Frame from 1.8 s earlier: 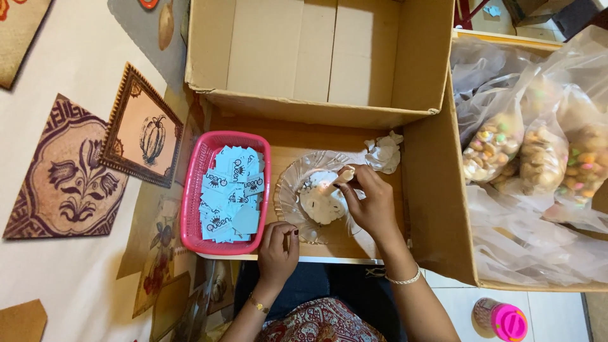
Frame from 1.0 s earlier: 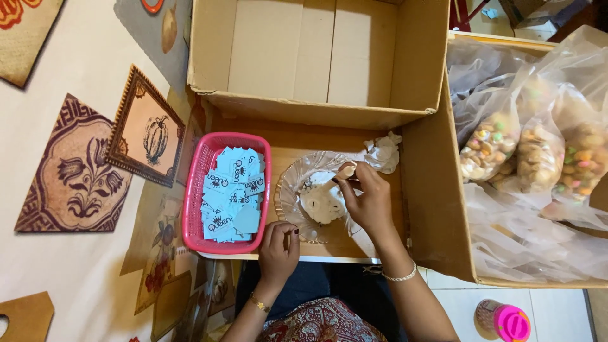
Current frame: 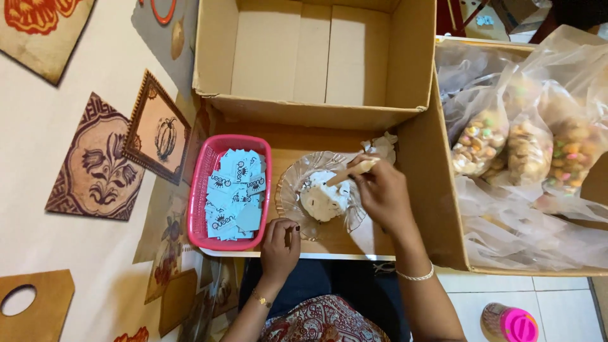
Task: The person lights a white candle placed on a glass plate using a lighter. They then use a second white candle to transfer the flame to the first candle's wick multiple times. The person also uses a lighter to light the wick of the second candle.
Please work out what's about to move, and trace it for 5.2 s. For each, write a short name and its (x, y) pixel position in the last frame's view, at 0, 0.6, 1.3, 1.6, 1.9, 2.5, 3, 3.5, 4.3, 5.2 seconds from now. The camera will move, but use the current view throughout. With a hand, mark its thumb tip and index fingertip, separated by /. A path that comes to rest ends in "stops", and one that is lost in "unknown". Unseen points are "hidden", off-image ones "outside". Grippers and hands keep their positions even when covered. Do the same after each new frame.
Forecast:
white candle: (350, 173) (336, 177) (334, 177) (334, 177) (334, 176) (331, 179) (335, 169) stops
left hand: (293, 228)/(294, 225) (295, 227)/(296, 224) (295, 227)/(295, 225) (296, 227)/(296, 225) (296, 227)/(296, 223) (323, 194)/(322, 177) (342, 171)/(338, 163) (339, 171)/(337, 166) (337, 169)/(335, 164) (340, 175)/(339, 155)
right hand: (353, 173)/(353, 170) (339, 175)/(339, 174) (338, 175)/(336, 172) (334, 174)/(334, 173) (334, 173)/(337, 175) (337, 176)/(332, 171) (339, 174)/(336, 176) (339, 177)/(336, 178) (337, 176)/(336, 177) (335, 180)/(332, 165)

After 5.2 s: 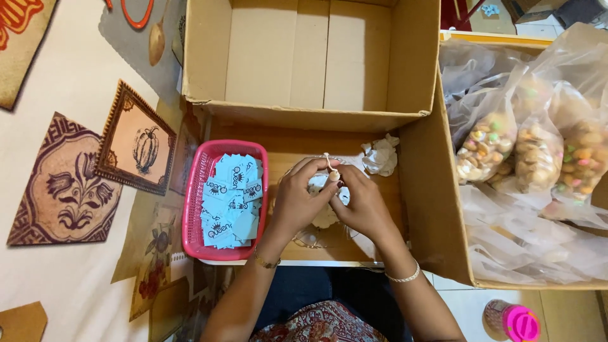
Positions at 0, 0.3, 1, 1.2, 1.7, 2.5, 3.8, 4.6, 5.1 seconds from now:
white candle: (333, 179) (329, 184) (327, 199) stops
black lighter: hidden (375, 206) (380, 220) (382, 222) (381, 220) (382, 221) (385, 222) (377, 226) (376, 223)
left hand: (339, 185)/(337, 164) (328, 192)/(321, 168) (301, 255)/(294, 240) (302, 253)/(293, 241) (304, 251)/(293, 243) (305, 247)/(296, 233) (290, 228)/(287, 200) (299, 178)/(329, 161) (316, 184)/(342, 168)
right hand: (333, 189)/(330, 173) (357, 197)/(358, 170) (378, 233)/(387, 214) (380, 235)/(390, 214) (380, 231)/(390, 216) (381, 228)/(389, 215) (388, 231)/(394, 213) (385, 235)/(382, 222) (383, 243)/(388, 218)

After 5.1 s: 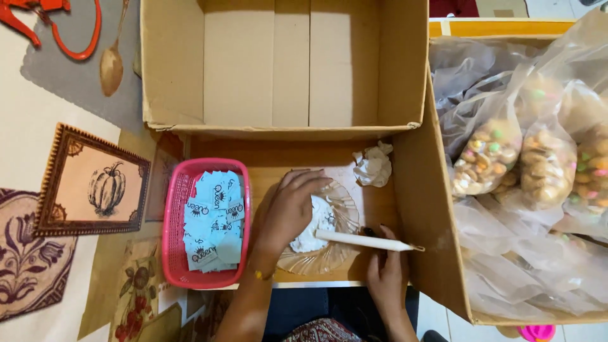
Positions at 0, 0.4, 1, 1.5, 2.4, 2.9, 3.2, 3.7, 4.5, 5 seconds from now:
white candle: (363, 241) (361, 245) (295, 217) (300, 222) (323, 230) (324, 232) (325, 230) (328, 233) stops
black lighter: (371, 233) (373, 235) (376, 238) (368, 243) (372, 244) (369, 243) (367, 241) (362, 241) stops
left hand: (302, 198)/(329, 181) (348, 258)/(353, 232) (287, 229)/(286, 213) (297, 236)/(295, 219) (318, 241)/(326, 226) (321, 241)/(327, 226) (320, 240)/(326, 226) (323, 243)/(331, 230) stops
right hand: (378, 254)/(383, 228) (362, 254)/(359, 225) (374, 245)/(374, 231) (378, 236)/(357, 252) (389, 235)/(362, 247) (383, 236)/(358, 247) (383, 237)/(361, 251) (377, 237)/(357, 242) (378, 236)/(357, 239) (376, 235)/(360, 235)

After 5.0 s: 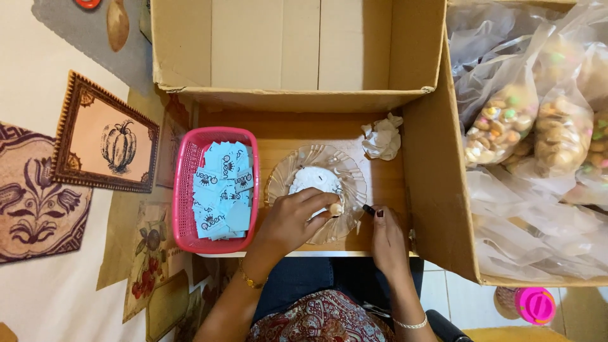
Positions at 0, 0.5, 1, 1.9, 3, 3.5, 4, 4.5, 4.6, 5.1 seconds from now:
white candle: (334, 209) (335, 208) (336, 209) (334, 206) (358, 203) (371, 238) (367, 240) (357, 222) (357, 220) (371, 236)
glass plate with white wax: (316, 194) (316, 194) (316, 194) (323, 196) (339, 198) (341, 206) (339, 209) (344, 202) (342, 206) (338, 213)
black lighter: (370, 211) (369, 210) (376, 196) (390, 203) stops
left hand: (328, 213)/(339, 202) (328, 214)/(339, 203) (329, 214)/(340, 203) (333, 211)/(338, 197) (360, 218)/(368, 195) (369, 244)/(377, 225) (369, 246)/(377, 228) (376, 244)/(393, 187) (372, 242)/(392, 194) (371, 247)/(372, 222)
right hand: (384, 208)/(367, 209) (381, 207)/(368, 207) (366, 210)/(388, 184) (352, 227)/(351, 209) (382, 238)/(376, 210) (391, 248)/(383, 214) (388, 251)/(384, 214) (395, 247)/(387, 211) (395, 250)/(387, 214) (387, 261)/(387, 215)

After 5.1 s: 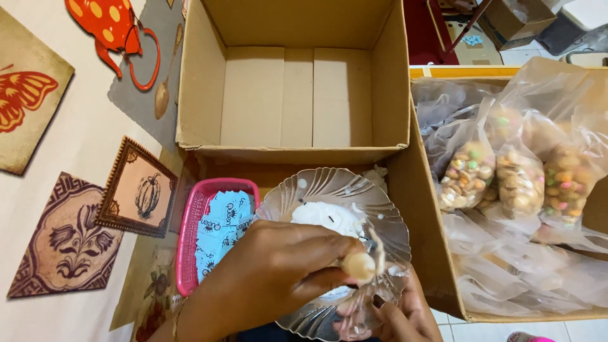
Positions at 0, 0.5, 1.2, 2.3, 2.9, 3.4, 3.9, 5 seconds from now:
white candle: (354, 265) (355, 273) (257, 212) (286, 279) (289, 251) (268, 242) (257, 245) (292, 245)
glass plate with white wax: (331, 253) (332, 254) (323, 242) stops
black lighter: (381, 247) (381, 247) (381, 247) (368, 240) (377, 250) (376, 258) (382, 256) (364, 256)
left hand: (355, 275)/(354, 253) (353, 276)/(357, 258) (266, 220)/(267, 194) (289, 265)/(290, 262) (288, 244)/(296, 234) (267, 241)/(269, 231) (257, 244)/(261, 236) (297, 246)/(294, 239)
right hand: (378, 300)/(375, 256) (377, 293)/(373, 261) (354, 276)/(352, 258) (387, 258)/(381, 237) (376, 258)/(374, 255) (355, 263)/(363, 258) (364, 260)/(372, 251) (371, 258)/(368, 258)

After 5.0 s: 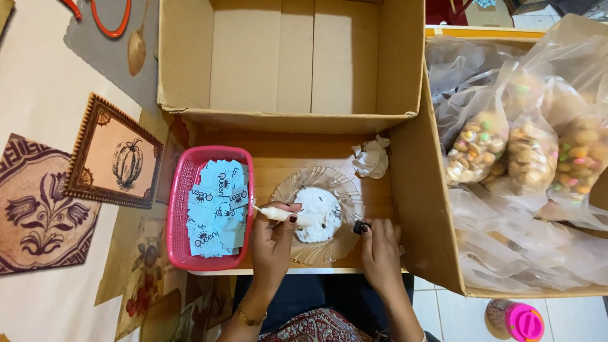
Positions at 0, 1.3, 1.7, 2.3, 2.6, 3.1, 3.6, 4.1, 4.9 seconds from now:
white candle: (288, 217) (328, 219) stops
black lighter: (361, 228) (370, 238) (365, 240) (356, 241) (357, 241) (359, 241) (368, 242) (361, 242) (398, 236)
left hand: (293, 218)/(290, 210) (349, 227)/(323, 230) (353, 231)/(324, 231) (350, 231)/(322, 230) (350, 231)/(321, 230) (350, 231)/(323, 231) (348, 231)/(326, 234) stops
right hand: (368, 230)/(364, 229) (384, 226)/(360, 246) (379, 227)/(354, 247) (369, 230)/(347, 249) (369, 231)/(361, 258) (372, 231)/(361, 256) (347, 228)/(346, 221) (340, 230)/(339, 220) (364, 220)/(359, 211)

